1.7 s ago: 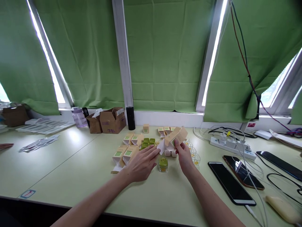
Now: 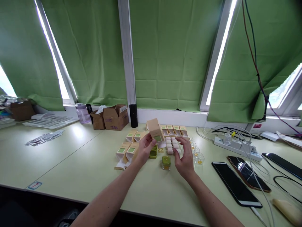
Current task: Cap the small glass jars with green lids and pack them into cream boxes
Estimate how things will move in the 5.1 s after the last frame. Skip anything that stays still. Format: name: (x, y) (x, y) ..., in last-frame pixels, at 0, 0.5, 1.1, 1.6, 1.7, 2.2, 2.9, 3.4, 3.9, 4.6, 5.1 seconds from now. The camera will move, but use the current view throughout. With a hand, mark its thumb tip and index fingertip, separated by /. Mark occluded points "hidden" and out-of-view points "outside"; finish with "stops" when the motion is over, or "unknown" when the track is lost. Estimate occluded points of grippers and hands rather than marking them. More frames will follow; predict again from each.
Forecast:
cream box with green label: (155, 132) (164, 138) (168, 140) (167, 142) (166, 143) (166, 143) (167, 143) (169, 143) (167, 142) stops
left hand: (156, 140)/(156, 133) (160, 141)/(159, 134) (163, 147)/(160, 135) (165, 148)/(165, 139) (165, 147)/(165, 139) (165, 147)/(165, 140) (167, 149)/(166, 142) (169, 157)/(167, 137) (167, 152)/(166, 138) (164, 147)/(162, 139) unknown
right hand: (176, 148)/(176, 139) (173, 150)/(169, 140) (175, 146)/(171, 139) (172, 148)/(170, 140) (172, 148)/(170, 140) (171, 149)/(169, 141) (172, 147)/(170, 142) (174, 146)/(172, 139) (174, 147)/(171, 140) (171, 150)/(168, 141) (169, 150)/(168, 141)

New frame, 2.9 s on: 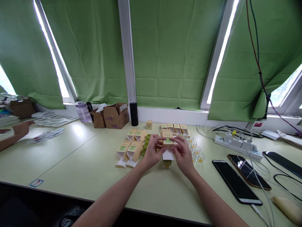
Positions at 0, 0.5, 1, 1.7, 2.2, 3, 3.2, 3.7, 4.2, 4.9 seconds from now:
small glass jar with green lid: (167, 163) (167, 163) (167, 163) (167, 163) (167, 163) (167, 163) (167, 163) (167, 163) (167, 163) (172, 159)
cream box with green label: (168, 141) (170, 141) (168, 141) (166, 141) (166, 140) (166, 140) (166, 140) (166, 137) (159, 136) (163, 146)
left hand: (167, 147)/(166, 140) (170, 155)/(168, 135) (168, 151)/(167, 136) (165, 146)/(163, 138) unknown
right hand: (173, 146)/(170, 140) (174, 144)/(173, 137) (175, 145)/(172, 138) (172, 148)/(169, 140) (170, 148)/(169, 140) (171, 147)/(168, 141) (171, 146)/(169, 140) (172, 147)/(171, 135) (171, 150)/(167, 139) (173, 163)/(171, 156)

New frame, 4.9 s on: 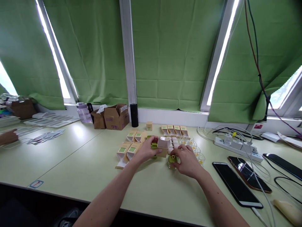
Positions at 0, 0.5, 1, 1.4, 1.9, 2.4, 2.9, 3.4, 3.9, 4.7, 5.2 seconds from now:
small glass jar with green lid: (172, 161) (174, 159) (174, 159) (174, 159) (176, 152) (171, 144) (171, 146) (169, 151) (166, 154) (166, 156) (167, 156)
cream box with green label: (163, 148) (164, 156) (164, 157) (164, 156) (165, 157) (166, 159) stops
left hand: (163, 151)/(160, 142) (163, 161)/(162, 144) (163, 151)/(166, 149) (159, 148)/(164, 141) (158, 153)/(163, 139) (159, 155)/(165, 140) stops
right hand: (173, 164)/(171, 158) (175, 163)/(173, 157) (175, 163)/(174, 157) (175, 163)/(174, 157) (177, 156)/(175, 151) (174, 148)/(173, 139) (174, 149)/(171, 142) (171, 155)/(170, 150) (171, 152)/(169, 153) (169, 153)/(166, 156) (174, 147)/(170, 148)

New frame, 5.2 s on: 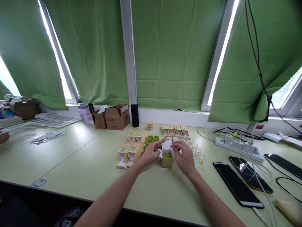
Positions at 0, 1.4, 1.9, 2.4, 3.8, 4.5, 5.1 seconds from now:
left hand: (160, 155)/(168, 141) (165, 153)/(165, 143) (165, 153)/(165, 142) (165, 154)/(164, 143) (162, 151)/(162, 153) (162, 154)/(162, 157) (162, 153)/(162, 155)
right hand: (174, 147)/(171, 148) (172, 149)/(174, 145) (170, 151)/(173, 146) (169, 152)/(172, 146) (174, 155)/(173, 157) (174, 159)/(173, 160) (175, 159)/(174, 160)

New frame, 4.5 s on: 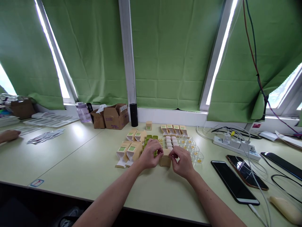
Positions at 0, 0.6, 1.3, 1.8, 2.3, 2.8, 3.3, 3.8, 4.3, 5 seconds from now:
cream box with green label: (165, 158) (165, 158) (166, 159) (166, 158) (167, 159) (167, 159) (168, 158) (155, 124) (149, 128) (150, 128)
left hand: (161, 154)/(161, 156) (161, 152)/(161, 155) (159, 148)/(161, 152) (159, 149)/(162, 151) (159, 148)/(159, 153) (170, 160)/(169, 152) (168, 161)/(169, 152) (155, 127)/(157, 121) (150, 129)/(152, 124) (147, 132)/(151, 127)
right hand: (173, 158)/(172, 159) (173, 158)/(172, 159) (174, 157)/(171, 151) (176, 160)/(170, 151) (177, 151)/(173, 145) (180, 149)/(177, 142) (180, 148)/(177, 142) (178, 149)/(176, 142) (176, 150)/(173, 143) (173, 151)/(171, 144)

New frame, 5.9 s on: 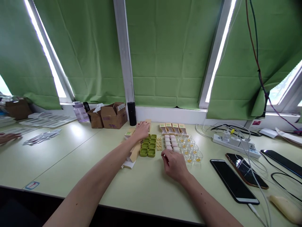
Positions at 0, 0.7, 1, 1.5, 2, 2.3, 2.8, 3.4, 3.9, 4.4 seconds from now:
green square lid: (151, 153) (151, 153) (155, 152) (166, 147) (165, 147) (165, 148) (164, 146) (166, 148) (166, 150) (157, 138)
left hand: (147, 132)/(151, 126) (150, 156)/(150, 157) (151, 154)/(151, 158) (159, 150)/(163, 147) (160, 151)/(162, 143) (159, 150)/(163, 143) (160, 148)/(159, 145) (159, 148)/(160, 149) (161, 153)/(165, 144) (155, 143)/(154, 134)
right hand: (165, 157)/(163, 158) (162, 160)/(159, 157) (164, 157)/(163, 152) (168, 151)/(169, 142) (167, 152)/(169, 143) (167, 153)/(168, 145) (166, 153)/(167, 142) (167, 153)/(168, 144) (167, 151)/(165, 146) (167, 154)/(161, 150)

